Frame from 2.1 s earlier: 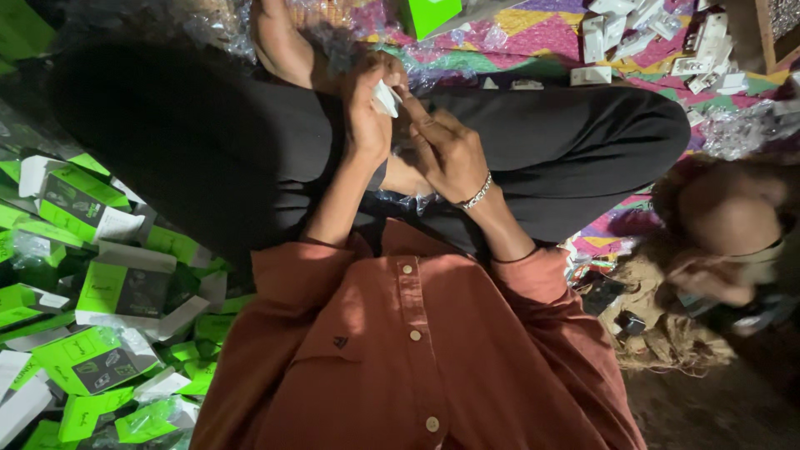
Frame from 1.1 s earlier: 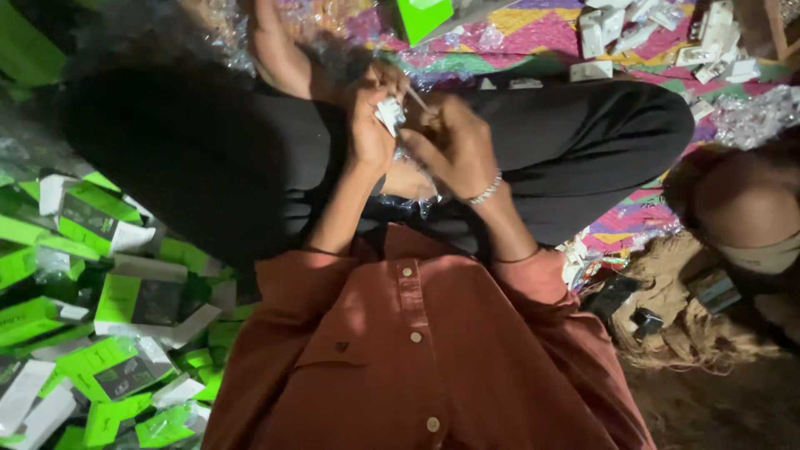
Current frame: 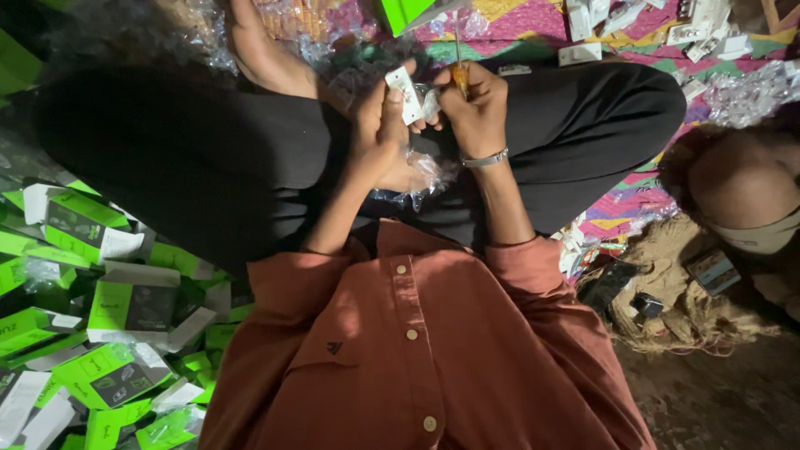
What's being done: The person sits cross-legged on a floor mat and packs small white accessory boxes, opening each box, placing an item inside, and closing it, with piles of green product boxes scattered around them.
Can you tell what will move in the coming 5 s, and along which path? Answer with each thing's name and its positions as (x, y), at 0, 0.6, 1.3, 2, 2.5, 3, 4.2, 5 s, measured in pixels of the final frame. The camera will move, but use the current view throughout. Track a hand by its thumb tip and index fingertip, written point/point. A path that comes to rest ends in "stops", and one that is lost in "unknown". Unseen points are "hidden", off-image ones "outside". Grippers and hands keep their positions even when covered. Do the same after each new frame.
orange-handled screwdriver: (459, 69) (429, 105) (443, 117) (427, 105) (481, 65) (443, 105) hidden (420, 102)
small white rectangular accessory: (404, 95) (390, 90) (414, 98) (391, 78) (404, 94) (354, 57) hidden hidden
clear plastic wrapper: (428, 103) (427, 114) (426, 128) (408, 101) (433, 79) (410, 105) hidden hidden
left hand: (398, 94)/(404, 65) (409, 90)/(400, 68) (428, 100)/(431, 89) (402, 93)/(391, 60) (397, 80)/(416, 59) (365, 76)/(338, 38) (401, 78)/(406, 61) (375, 67)/(398, 66)
right hand: (445, 86)/(439, 83) (411, 117)/(412, 90) (437, 120)/(443, 112) (409, 118)/(421, 88) (447, 64)/(447, 61) (432, 100)/(459, 87) unknown

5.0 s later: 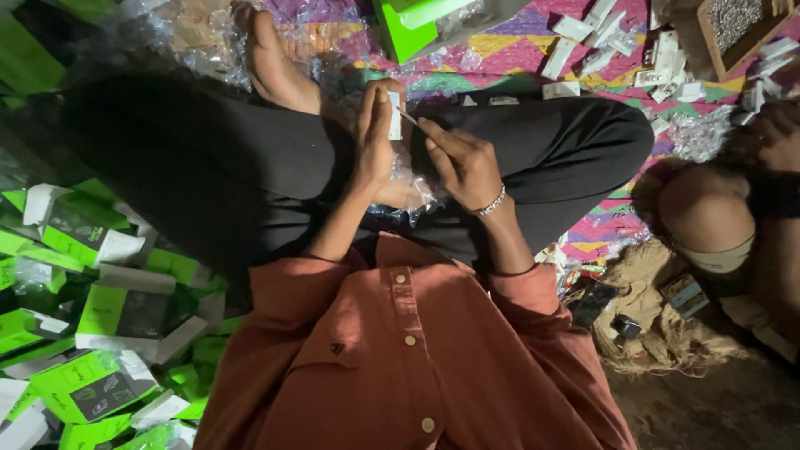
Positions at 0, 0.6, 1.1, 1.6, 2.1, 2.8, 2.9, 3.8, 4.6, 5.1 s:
orange-handled screwdriver: (420, 126) (425, 146) (414, 112) (425, 113) (448, 95) (463, 93) (461, 94) (408, 124) (411, 136) (400, 138)
small white rectangular accessory: (394, 115) (362, 94) (398, 115) (404, 118) (404, 112) (416, 105) (416, 106) (358, 96) (370, 99) (369, 105)
clear plastic wrapper: (394, 117) (365, 95) (399, 117) (406, 120) (407, 114) (420, 105) (421, 107) (388, 127) (399, 119) (392, 134)
left hand: (379, 93)/(400, 93) (349, 79)/(369, 72) (399, 110)/(399, 93) (412, 124)/(402, 92) (396, 115)/(399, 108) (405, 117)/(405, 105) (409, 118)/(407, 93) (338, 87)/(365, 73) (358, 94)/(376, 74) (353, 103)/(373, 86)
right hand: (432, 145)/(424, 120) (433, 163)/(426, 138) (412, 127)/(412, 116) (419, 128)/(420, 121) (436, 105)/(434, 101) (441, 103)/(445, 100) (439, 106)/(444, 103) (407, 138)/(412, 126) (397, 129)/(413, 122) (399, 143)/(394, 124)

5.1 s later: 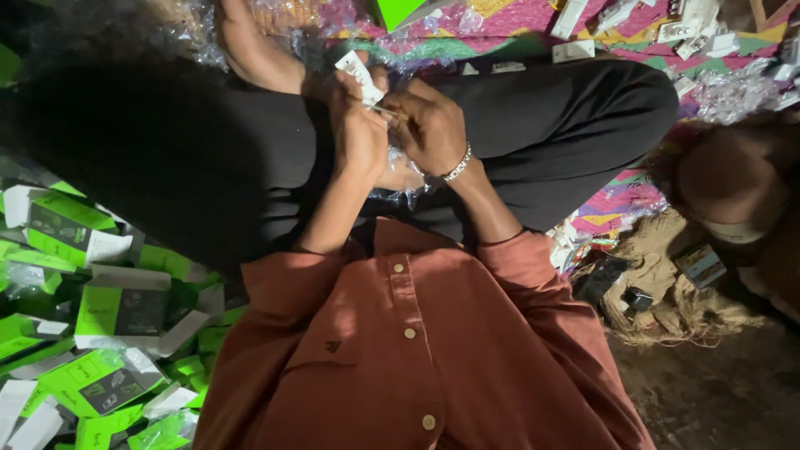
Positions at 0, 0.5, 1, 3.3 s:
small white rectangular accessory: (360, 77) (355, 72) (338, 74) hidden
clear plastic wrapper: (386, 109) (396, 106) (373, 99) hidden
left hand: (342, 76)/(364, 55) (337, 72)/(362, 55) (322, 67)/(340, 51) (399, 78)/(408, 62)
right hand: (393, 119)/(387, 99) (393, 127)/(401, 117) (387, 122)/(386, 107) (543, 17)/(567, 11)

